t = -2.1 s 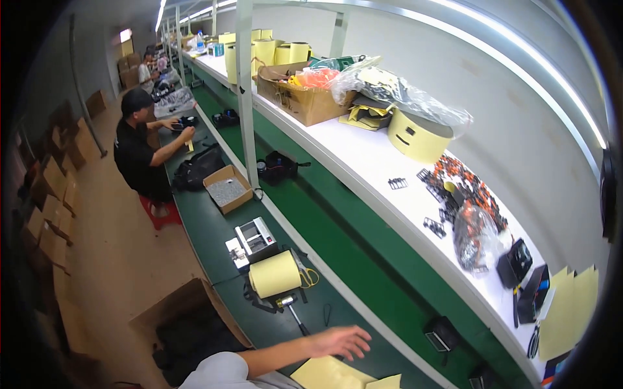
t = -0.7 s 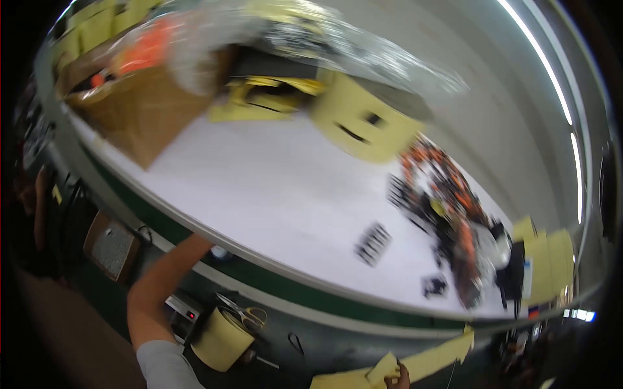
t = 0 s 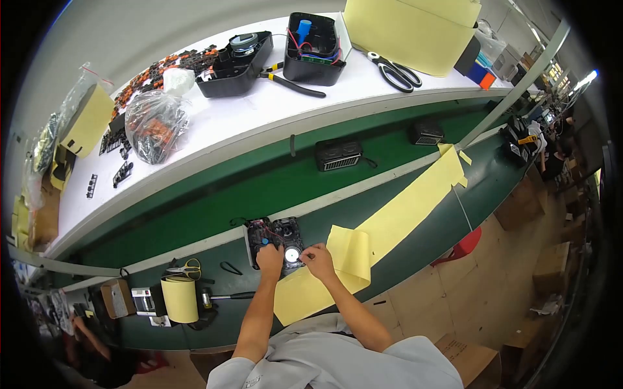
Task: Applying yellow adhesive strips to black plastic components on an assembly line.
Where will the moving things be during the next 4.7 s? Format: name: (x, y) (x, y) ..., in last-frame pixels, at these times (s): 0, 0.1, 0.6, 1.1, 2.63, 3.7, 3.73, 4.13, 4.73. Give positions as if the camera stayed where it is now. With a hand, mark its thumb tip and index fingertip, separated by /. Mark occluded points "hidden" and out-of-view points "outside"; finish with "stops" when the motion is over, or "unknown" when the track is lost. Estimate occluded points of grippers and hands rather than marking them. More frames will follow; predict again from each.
black plastic speaker housing: (275, 242) (276, 243) (270, 243) (276, 240) (240, 246) (231, 248) (231, 247) (229, 245) (252, 235)
left hand: (282, 246)/(273, 252) (281, 245)/(272, 252) (282, 247)/(276, 252) (281, 247)/(273, 252) (265, 237)/(253, 226) (267, 238)/(250, 229) (267, 239)/(249, 229) (253, 235)/(244, 225) (261, 221)/(253, 219)
right hand: (301, 255)/(304, 254) (300, 256)/(303, 253) (298, 252)/(306, 235) (298, 233)/(288, 239) (279, 235)/(288, 208) (272, 246)/(271, 219) (272, 247)/(271, 220) (273, 245)/(271, 217) (288, 200)/(298, 196)

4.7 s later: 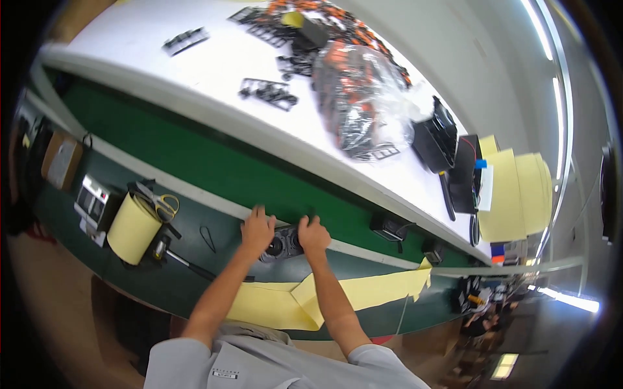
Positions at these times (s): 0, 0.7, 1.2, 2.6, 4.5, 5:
black plastic speaker housing: (283, 243) (274, 246) (263, 249) (249, 249) (354, 205) (354, 205)
red plastic stool: outside outside outside outside outside (227, 356)
left hand: (270, 218)/(262, 209) (268, 227)/(254, 228) (260, 230)/(249, 231) (222, 225)/(221, 226) (325, 318)/(317, 315) (323, 336)/(336, 323)
right hand: (305, 220)/(313, 222) (304, 243)/(303, 245) (278, 247)/(283, 244) (254, 246)/(244, 245) (276, 378)/(273, 377) (255, 334)/(255, 331)

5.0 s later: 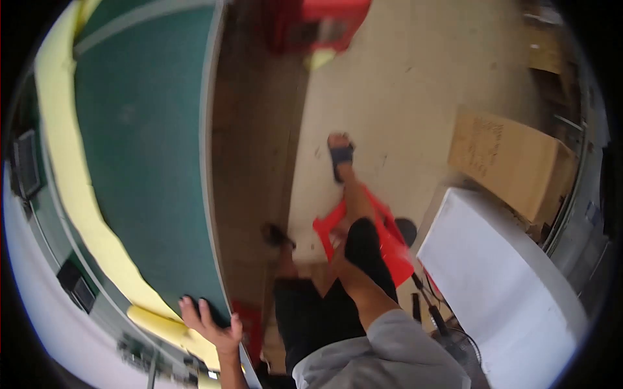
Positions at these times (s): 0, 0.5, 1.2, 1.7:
red plastic stool: (366, 235) (349, 234) hidden hidden
left hand: (233, 314)/(198, 300) (238, 318)/(202, 306) (244, 311)/(215, 308) outside
right hand: (323, 220)/(321, 213) (323, 241)/(323, 239) (267, 287)/(259, 280) (223, 350)/(196, 354)

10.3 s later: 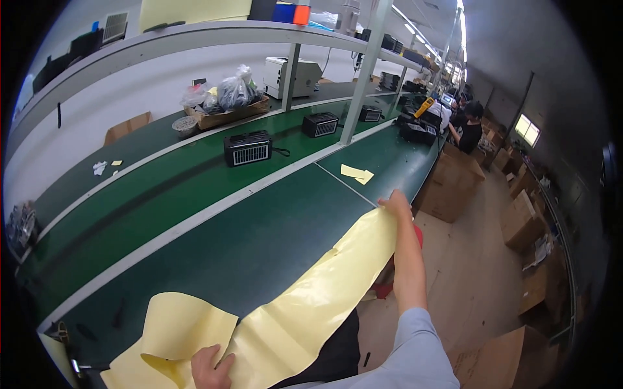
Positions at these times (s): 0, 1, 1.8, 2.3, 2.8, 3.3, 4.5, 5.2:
long yellow adhesive backing strip: (277, 331) (246, 352) (220, 373) (209, 375) (211, 373) (206, 373) (243, 291) (243, 292)
left hand: (225, 363)/(229, 356) (227, 361)/(230, 346) (293, 241)/(290, 229) (241, 184)/(235, 182) (259, 199)/(254, 198) (255, 189)/(252, 194) (244, 203)/(242, 173) (241, 203)/(237, 173)
right hand: (380, 198)/(394, 197) (321, 218)/(296, 207) (304, 217)/(295, 172) (254, 192)/(245, 167) (293, 160)/(301, 141) (272, 170)/(276, 162) (246, 185)/(253, 173) (242, 164)/(249, 169)

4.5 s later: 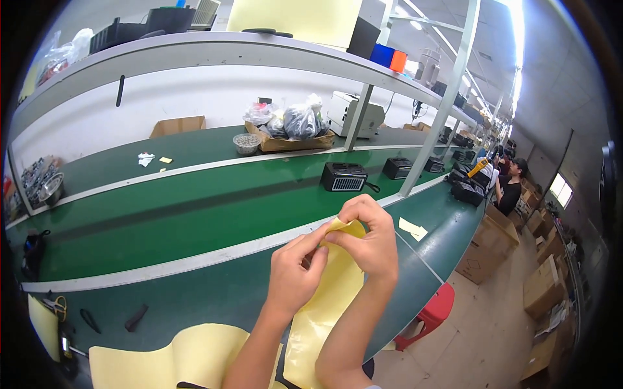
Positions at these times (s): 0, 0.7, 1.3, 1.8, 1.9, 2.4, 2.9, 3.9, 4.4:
long yellow adhesive backing strip: (307, 340) (306, 342) (310, 337) (310, 330) (312, 333) (325, 366) (299, 348) (249, 317) (264, 313)
left hand: (323, 251)/(329, 221) (319, 251)/(323, 219) (283, 230)/(270, 207) (280, 238)/(270, 204) (283, 239)/(277, 205) (260, 238)/(261, 204) (185, 246)/(204, 229) (76, 280)/(76, 269) unknown
right hand: (331, 234)/(342, 224) (334, 213)/(337, 219) (378, 201)/(379, 199) (363, 210)/(370, 207) (373, 212)/(385, 205) (348, 298)/(358, 269) (329, 281)/(341, 257) (336, 273)/(336, 254) (325, 254)/(319, 237)

